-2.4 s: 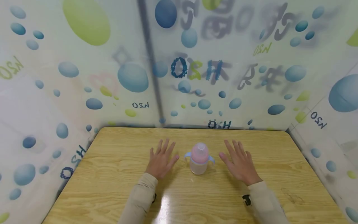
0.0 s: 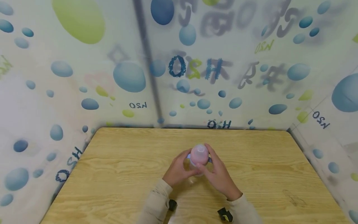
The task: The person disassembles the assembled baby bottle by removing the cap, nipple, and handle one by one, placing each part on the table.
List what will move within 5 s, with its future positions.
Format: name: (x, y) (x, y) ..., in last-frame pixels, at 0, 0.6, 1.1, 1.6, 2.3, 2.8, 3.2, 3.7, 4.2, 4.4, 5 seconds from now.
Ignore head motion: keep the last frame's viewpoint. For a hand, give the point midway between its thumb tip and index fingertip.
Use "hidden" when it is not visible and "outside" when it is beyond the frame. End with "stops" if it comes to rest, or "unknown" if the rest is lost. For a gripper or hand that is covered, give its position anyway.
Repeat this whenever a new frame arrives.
clear domed bottle cap: (200, 152) (200, 153) (200, 153) (201, 153) (203, 153) (203, 153) (206, 151) (211, 149) (220, 145) stops
clear baby bottle body: (198, 168) (198, 168) (197, 168) (196, 168) (195, 167) (195, 167) (194, 167) (194, 167) (193, 165) stops
right hand: (198, 153) (197, 153) (198, 153) (198, 153) (199, 153) (199, 154) (204, 152) (208, 150) (218, 147) stops

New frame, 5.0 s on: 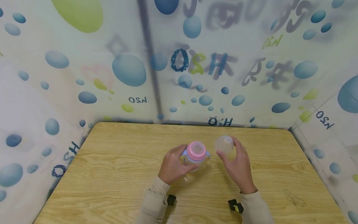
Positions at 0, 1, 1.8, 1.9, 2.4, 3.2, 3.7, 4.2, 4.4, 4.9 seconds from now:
clear domed bottle cap: (224, 145) (221, 152) (220, 154) (219, 155) (218, 156) (220, 158) (220, 158) (220, 158) hidden hidden
right hand: (222, 145) (218, 151) (217, 153) (217, 154) (216, 156) (218, 158) (218, 152) (212, 145) (207, 146) (198, 151)

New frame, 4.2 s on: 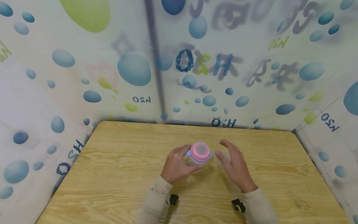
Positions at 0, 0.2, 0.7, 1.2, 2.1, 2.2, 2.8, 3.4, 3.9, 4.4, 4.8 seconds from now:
right hand: (216, 146) (211, 147) (202, 152) (201, 153) stops

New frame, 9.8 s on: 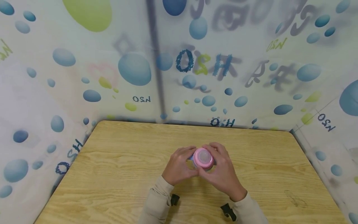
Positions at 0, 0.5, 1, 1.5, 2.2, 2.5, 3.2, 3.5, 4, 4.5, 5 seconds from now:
pink collar with nipple: (204, 158) (204, 160) (205, 160) (206, 156) (205, 154) (204, 154) (206, 156) (210, 153) (221, 148) (228, 149) (230, 151)
right hand: (197, 158) (197, 160) (198, 160) (200, 153) (200, 154) (199, 154) (200, 155) (204, 152) (216, 148) (223, 147) (226, 150)

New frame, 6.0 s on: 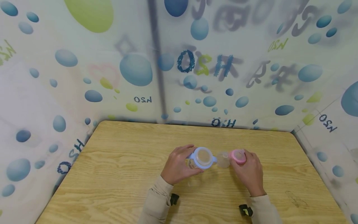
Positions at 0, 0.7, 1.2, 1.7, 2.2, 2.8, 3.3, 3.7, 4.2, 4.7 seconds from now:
pink collar with nipple: (238, 157) (239, 161) (237, 164) stops
right hand: (235, 155) (236, 160) (233, 163) (232, 164) (232, 163) (226, 153) (215, 156) (211, 160) stops

